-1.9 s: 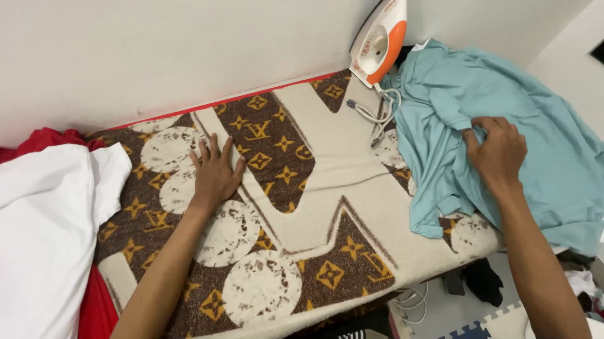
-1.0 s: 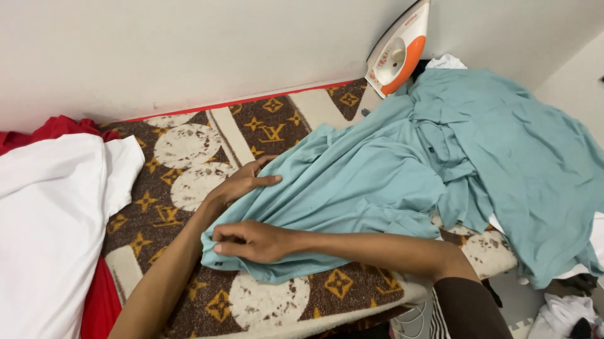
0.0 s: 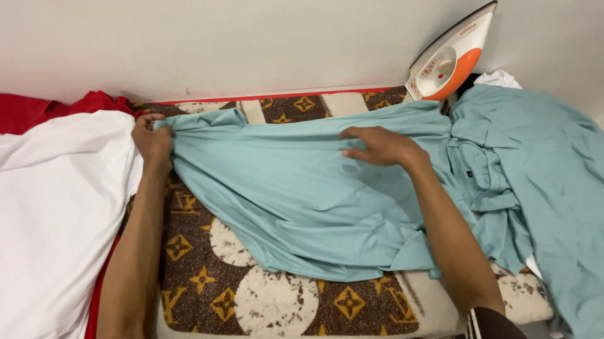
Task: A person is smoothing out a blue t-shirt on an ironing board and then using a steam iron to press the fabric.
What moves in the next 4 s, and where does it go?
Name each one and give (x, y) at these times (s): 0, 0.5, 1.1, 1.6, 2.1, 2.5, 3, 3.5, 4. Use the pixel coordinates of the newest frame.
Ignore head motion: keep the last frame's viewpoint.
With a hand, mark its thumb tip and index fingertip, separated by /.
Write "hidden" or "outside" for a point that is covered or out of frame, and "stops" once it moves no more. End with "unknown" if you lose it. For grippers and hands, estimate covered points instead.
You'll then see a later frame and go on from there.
light blue t-shirt: (311, 188) (301, 182) (301, 177) (299, 192) (299, 200) (301, 195) (302, 192) (303, 195) (322, 203)
left hand: (170, 135)/(162, 118) (152, 135)/(130, 114) (344, 254)/(348, 247) (327, 308)/(331, 294) (285, 122)/(283, 116) (309, 119)/(305, 117) (307, 103)/(307, 81) (370, 277)/(395, 261) (330, 336)/(353, 318)
right hand: (345, 152)/(341, 139) (386, 120)/(386, 110) (396, 117)/(395, 107) (397, 117)/(395, 104) (380, 187)/(374, 183) (447, 235)/(462, 207) (483, 203)/(477, 193) (470, 209)/(468, 193) (493, 266)/(473, 263)

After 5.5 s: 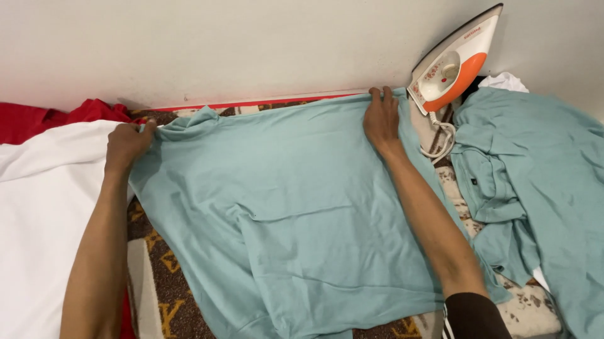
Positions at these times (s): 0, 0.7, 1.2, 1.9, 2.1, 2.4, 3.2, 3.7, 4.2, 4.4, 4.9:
left hand: (153, 120)/(139, 144) (149, 141)/(124, 129) (185, 190)/(168, 188) (144, 252)/(147, 224) (93, 248)/(81, 252) (123, 235)/(88, 225) (213, 128)/(194, 119) stops
right hand: (379, 107)/(372, 90) (356, 112)/(368, 105) (302, 143)/(312, 122) (302, 143)/(311, 121) (304, 145)/(311, 120) (306, 147)/(313, 120) (351, 120)/(358, 103) (393, 126)/(389, 123) (431, 178)/(435, 142) (447, 161)/(450, 144) (471, 151)/(459, 146)

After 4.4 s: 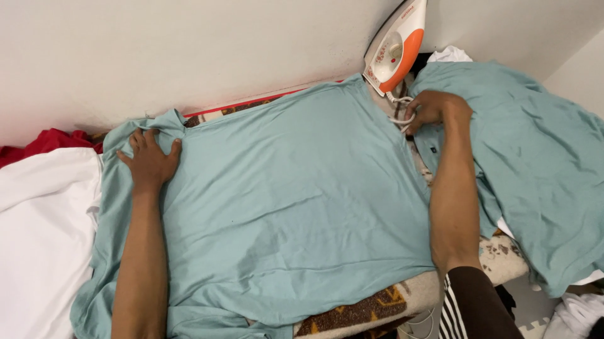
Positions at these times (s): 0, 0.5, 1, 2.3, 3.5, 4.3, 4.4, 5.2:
white and orange steam iron: (394, 49) (394, 49) (393, 49) (283, 131) (364, 107) (276, 139) (256, 140) (309, 112)
right hand: (406, 134)/(407, 118) (425, 121)/(415, 118) (391, 56)/(403, 59) (263, 130)/(275, 118) (345, 80)/(369, 77) (259, 140)/(270, 125) (231, 139)/(246, 126) (285, 90)/(311, 92)

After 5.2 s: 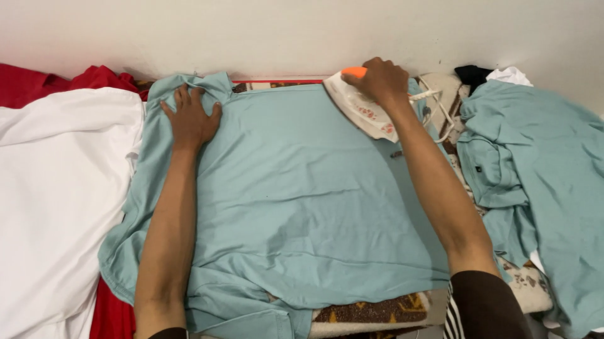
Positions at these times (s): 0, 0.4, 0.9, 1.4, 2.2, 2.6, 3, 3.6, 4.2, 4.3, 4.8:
white and orange steam iron: (362, 105) (420, 121) (425, 169) (416, 102) (369, 176) (366, 180) (318, 137) (301, 162) (277, 121) (280, 118) (392, 113)
left hand: (217, 104)/(201, 92) (220, 104)/(203, 95) (220, 102)/(204, 93) (218, 105)/(202, 95) (218, 104)/(203, 94) (219, 103)/(204, 94) (219, 103)/(202, 92) (214, 103)/(203, 94) (200, 102)/(205, 94) stops
right hand: (342, 77)/(368, 85) (404, 110)/(416, 110) (415, 172)/(414, 159) (399, 76)/(428, 85) (353, 181)/(356, 170) (347, 174)/(356, 166) (296, 132)/(310, 127) (275, 158)/(292, 147) (249, 113)/(277, 102) (252, 98)/(281, 96) (373, 82)/(397, 88)

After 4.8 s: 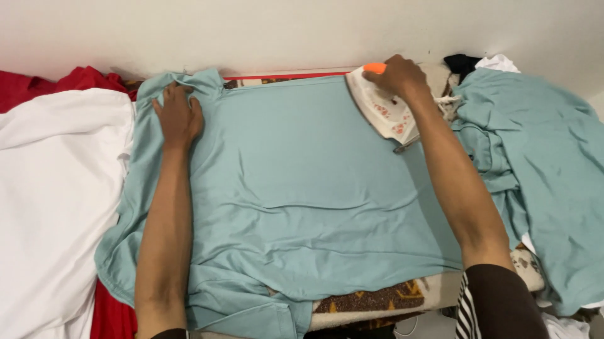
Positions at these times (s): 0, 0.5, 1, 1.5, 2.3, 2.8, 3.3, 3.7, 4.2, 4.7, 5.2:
white and orange steam iron: (382, 105) (412, 130) (424, 182) (374, 102) (419, 170) (407, 123) (389, 154) (401, 170) (366, 115) (387, 97) (416, 152)
left hand: (192, 100)/(191, 91) (195, 100)/(192, 92) (196, 99)/(191, 91) (201, 97)/(191, 91) stops
right hand: (362, 74)/(386, 79) (395, 130)/(415, 122) (408, 186)/(429, 182) (354, 84)/(382, 84) (404, 175)/(428, 159) (385, 104)/(420, 104) (374, 158)/(397, 141) (382, 171)/(406, 166) (344, 93)/(369, 96) (369, 74)/(391, 77) (395, 151)/(415, 147)

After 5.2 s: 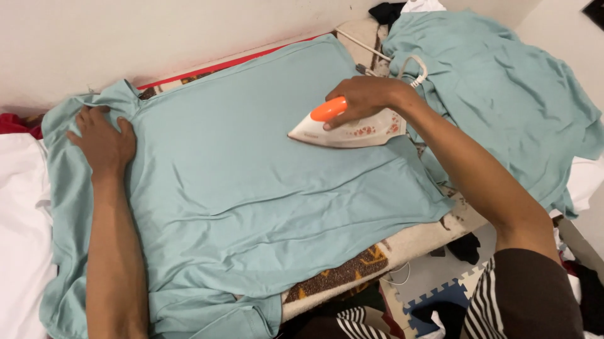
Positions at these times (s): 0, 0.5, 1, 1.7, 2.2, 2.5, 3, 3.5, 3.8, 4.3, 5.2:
white and orange steam iron: (347, 124) (350, 121) (349, 115) (352, 116) (352, 119) (355, 122) (378, 184) (389, 176) (403, 216) (411, 218) (378, 154)
left hand: (119, 119)/(108, 111) (208, 101)/(200, 86) (381, 221)/(399, 201) (445, 227)/(427, 181) (438, 253)/(456, 229) (350, 255)/(345, 217) (339, 278)/(343, 271) (334, 283)/(343, 283) (343, 300)/(345, 298) (307, 287)/(300, 269) (262, 298)/(251, 274)
right hand: (326, 129)/(347, 119) (328, 123)/(359, 106) (324, 116)/(355, 93) (327, 118)/(355, 97) (327, 119)/(352, 103) (330, 124)/(353, 111) (360, 199)/(379, 183) (363, 176)/(389, 166) (402, 244)/(416, 216) (411, 246)/(428, 212) (351, 137)/(381, 139)

